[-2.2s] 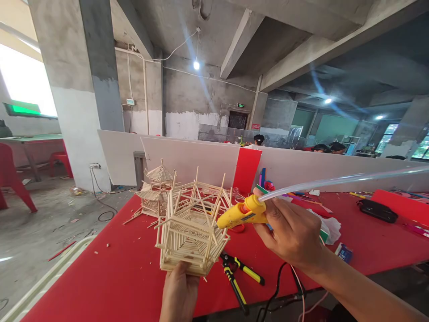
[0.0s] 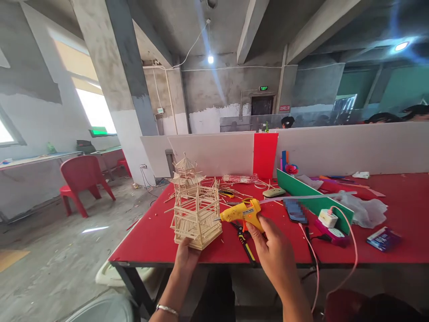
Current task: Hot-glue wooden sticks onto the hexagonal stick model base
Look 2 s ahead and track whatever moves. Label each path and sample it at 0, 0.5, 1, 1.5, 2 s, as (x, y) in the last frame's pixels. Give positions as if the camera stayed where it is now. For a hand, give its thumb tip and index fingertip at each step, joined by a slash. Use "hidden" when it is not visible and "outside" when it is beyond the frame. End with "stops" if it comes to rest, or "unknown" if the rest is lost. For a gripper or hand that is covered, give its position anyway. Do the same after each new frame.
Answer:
yellow hot glue gun: (244, 213) (234, 218) (234, 216) (225, 227) (226, 230)
left hand: (195, 235)/(191, 222) (195, 235)/(189, 227) (203, 240)/(198, 234) (212, 250)/(216, 250) (215, 261)/(215, 260)
right hand: (250, 225)/(251, 216) (238, 228)/(240, 220) (240, 228)/(241, 221) (234, 234)/(234, 224) (234, 240)/(234, 228)

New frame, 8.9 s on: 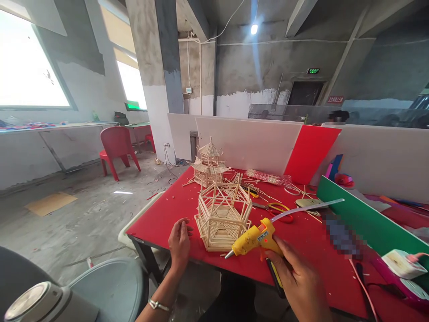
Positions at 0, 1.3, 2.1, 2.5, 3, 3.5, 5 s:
yellow hot glue gun: (257, 239) (264, 236) (265, 237) (265, 237) (262, 240) (265, 238) (263, 254)
left hand: (184, 222)/(188, 221) (185, 219)/(185, 219) (185, 219)/(186, 219) (186, 219)/(187, 219) (188, 220)/(188, 220) (192, 222)/(191, 218) (202, 223)/(206, 218)
right hand: (271, 255)/(271, 235) (275, 250)/(274, 235) (276, 253)/(278, 238) (276, 251)/(275, 238) (261, 257)/(272, 241) (272, 252)/(275, 238) (274, 263)/(270, 252)

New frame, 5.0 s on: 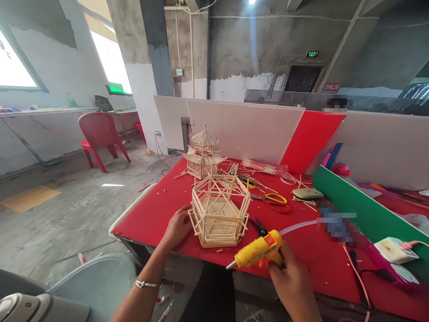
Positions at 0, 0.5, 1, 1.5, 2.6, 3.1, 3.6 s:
yellow hot glue gun: (261, 250) (231, 259) (225, 259) (231, 256) (239, 254) (282, 250) (278, 246)
left hand: (196, 219)/(200, 213) (193, 216)/(197, 209) (194, 216)/(197, 210) (202, 216)/(199, 209) (211, 219)/(214, 214) (212, 220)/(216, 212) (213, 223)/(216, 216)
right hand: (273, 260)/(269, 248) (250, 263)/(245, 247) (245, 265)/(238, 244) (246, 262)/(242, 241) (252, 264)/(246, 238) (281, 262)/(286, 261) (278, 260)/(285, 260)

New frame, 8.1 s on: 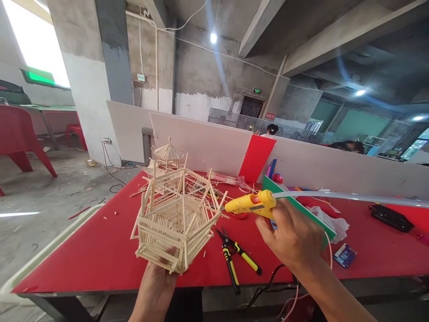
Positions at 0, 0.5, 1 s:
yellow hot glue gun: (252, 204) (250, 205) (263, 195)
right hand: (265, 211)/(268, 207) (261, 211)/(265, 207) (259, 205)/(274, 201)

